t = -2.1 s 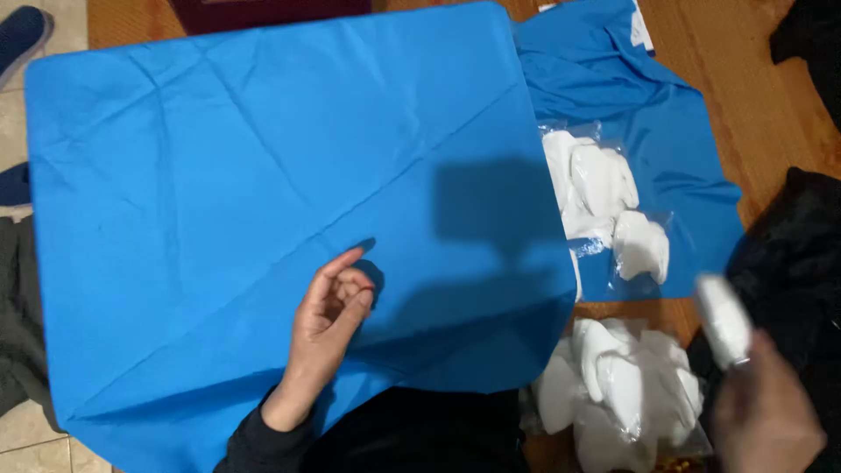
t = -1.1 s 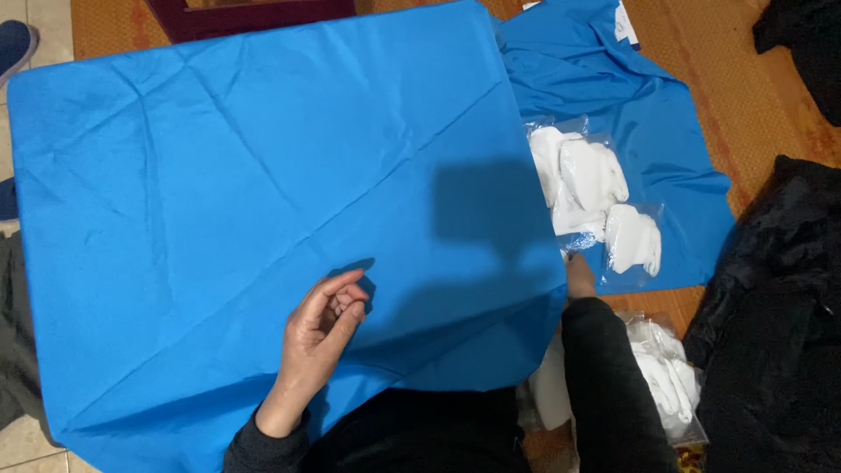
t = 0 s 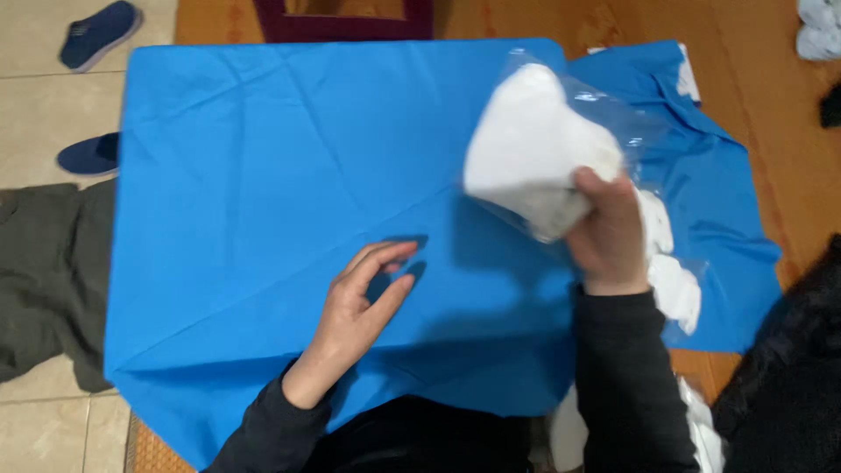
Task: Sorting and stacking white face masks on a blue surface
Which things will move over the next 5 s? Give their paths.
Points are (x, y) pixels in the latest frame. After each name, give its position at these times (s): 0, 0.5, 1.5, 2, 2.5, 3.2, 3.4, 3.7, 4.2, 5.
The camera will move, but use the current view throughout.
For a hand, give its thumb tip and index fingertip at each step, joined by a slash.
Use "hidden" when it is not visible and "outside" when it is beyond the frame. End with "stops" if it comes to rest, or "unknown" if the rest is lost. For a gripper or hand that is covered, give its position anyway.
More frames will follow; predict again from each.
clear plastic bag: (559, 145) (334, 153) (307, 101) (232, 166) (232, 144) stops
stack of white masks: (539, 151) (349, 142) (384, 180) (484, 136) (497, 123) stops
white face mask: hidden hidden hidden hidden hidden (526, 112) (478, 114) (412, 149) (406, 164) (405, 164)
left hand: (412, 281)/(416, 247) (353, 176)/(334, 143) (206, 78)/(227, 59) (200, 116)/(180, 92) (284, 145)/(272, 117) (370, 165)/(377, 152) (379, 168)/(360, 125) (382, 180)/(357, 127) (350, 174)/(359, 160) (357, 169)/(350, 149)
right hand: (577, 175)/(583, 138) (359, 241)/(343, 207) (408, 184)/(418, 138) (525, 133)/(546, 92) (543, 123)/(560, 95) (561, 112)/(566, 107) (516, 125)/(526, 120) (456, 155)/(455, 130) (449, 173)/(437, 162) (545, 142)/(575, 116)

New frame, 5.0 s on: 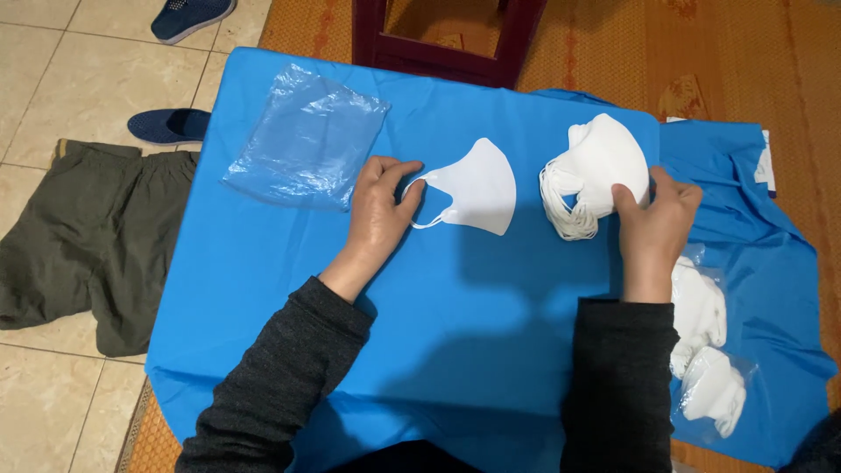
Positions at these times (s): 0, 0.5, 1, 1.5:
white face mask: hidden (613, 156) (612, 158) (559, 162)
left hand: (420, 183)/(418, 161) (418, 182)/(419, 163) (418, 185)/(421, 165) (456, 203)/(434, 132)
right hand: (620, 189)/(658, 168) (618, 189)/(657, 164) (624, 191)/(659, 154) (598, 184)/(594, 183)

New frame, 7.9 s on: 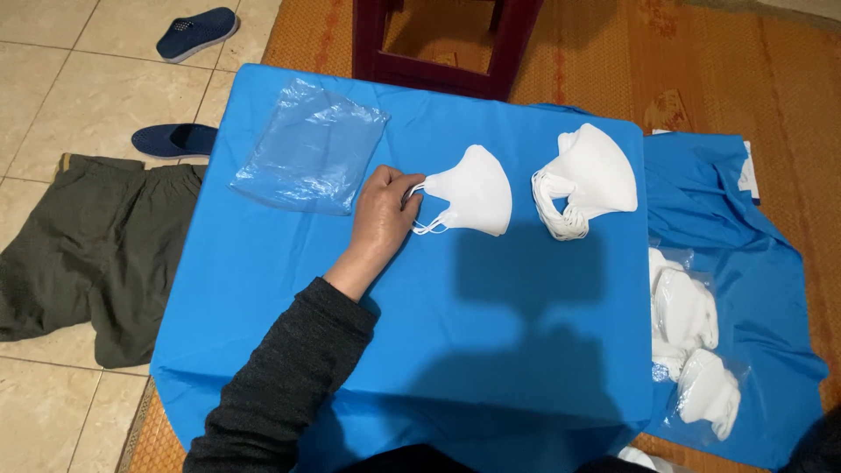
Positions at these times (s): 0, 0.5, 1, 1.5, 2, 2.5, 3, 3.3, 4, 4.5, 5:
white face mask: hidden hidden hidden hidden (592, 168) (592, 169) (593, 161) (504, 182) (467, 190) stops
left hand: (417, 196)/(421, 178) (417, 196)/(422, 178) (417, 197)/(421, 178) (417, 193)/(420, 172) (415, 196)/(419, 179) (415, 198)/(418, 179) (430, 190)/(425, 163) (442, 210)/(430, 146) (411, 196)/(414, 176) stops

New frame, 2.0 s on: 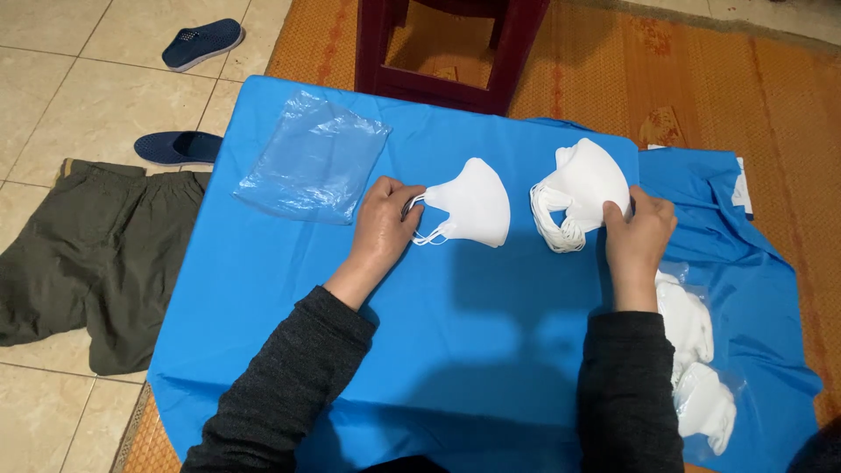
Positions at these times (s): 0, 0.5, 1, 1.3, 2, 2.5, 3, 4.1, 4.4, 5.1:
white face mask: (590, 183) (590, 183) (592, 177) (506, 196) (468, 203) (469, 203) (469, 203) (469, 203) (469, 203) hidden
white face mask: hidden hidden hidden hidden hidden hidden (588, 184) (587, 179) (536, 189) (473, 202)
left hand: (417, 208)/(421, 191) (417, 210)/(420, 191) (433, 202)/(428, 176) (445, 222)/(434, 160) (413, 208)/(417, 188) (415, 208)/(417, 188) (419, 207)/(420, 187) (421, 208)/(419, 186) (456, 220)/(427, 150) (414, 204)/(421, 183)
right hand: (609, 205)/(635, 190) (613, 204)/(630, 201) (631, 199)/(646, 194) (550, 223)/(565, 187) (503, 225)/(492, 205) (586, 205)/(589, 187) (604, 209)/(633, 195) (617, 193)/(621, 193) (572, 211)/(575, 200) (505, 223)/(501, 198)

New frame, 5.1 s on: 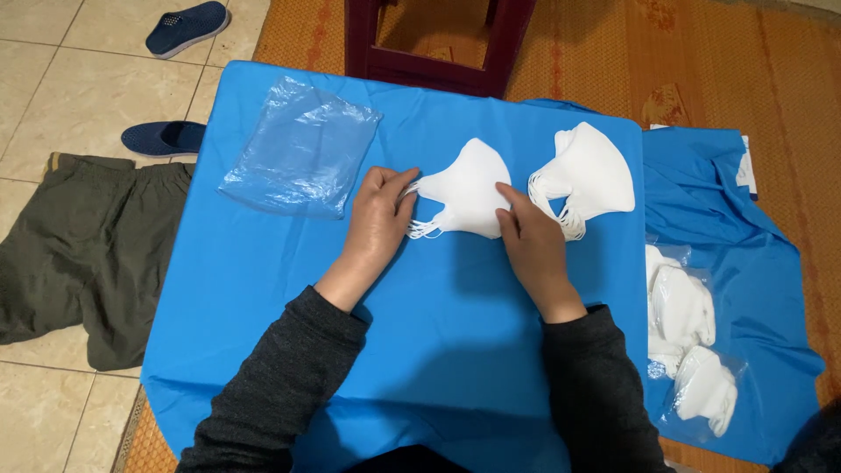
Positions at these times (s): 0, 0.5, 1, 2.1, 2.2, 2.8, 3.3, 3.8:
right hand: (503, 212)/(499, 185) (561, 187)/(559, 179) (606, 193)/(640, 169) (612, 193)/(617, 193) (607, 194)/(618, 186) (607, 194)/(616, 194) (621, 196)/(623, 195) (623, 196)/(625, 184)

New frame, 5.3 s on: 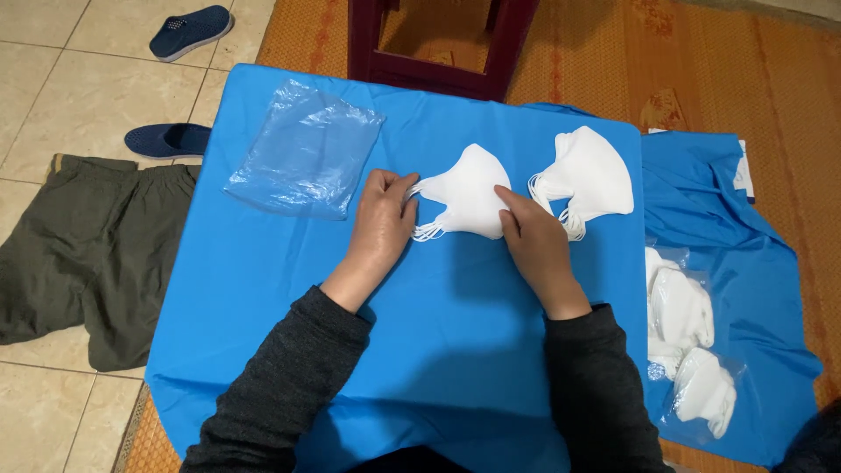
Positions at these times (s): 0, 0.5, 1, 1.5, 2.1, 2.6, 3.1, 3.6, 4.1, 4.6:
white face mask: hidden hidden (588, 173) (591, 170) (594, 168) (588, 169) (597, 170) (575, 167) (487, 189) (472, 190)
left hand: (409, 199)/(413, 178) (415, 202)/(412, 177) (418, 201)/(415, 178) (418, 201)/(416, 179) (418, 201)/(416, 180) (418, 203)/(417, 181) (418, 202)/(416, 180) (428, 196)/(421, 166) (440, 206)/(434, 158) (417, 192)/(413, 157)
right hand: (505, 211)/(497, 185) (574, 189)/(575, 169) (606, 196)/(634, 186) (610, 194)/(635, 180) (628, 194)/(641, 172) (621, 196)/(630, 187) (638, 195)/(646, 182) (611, 198)/(634, 164) (535, 212)/(544, 173) (519, 211)/(511, 184)

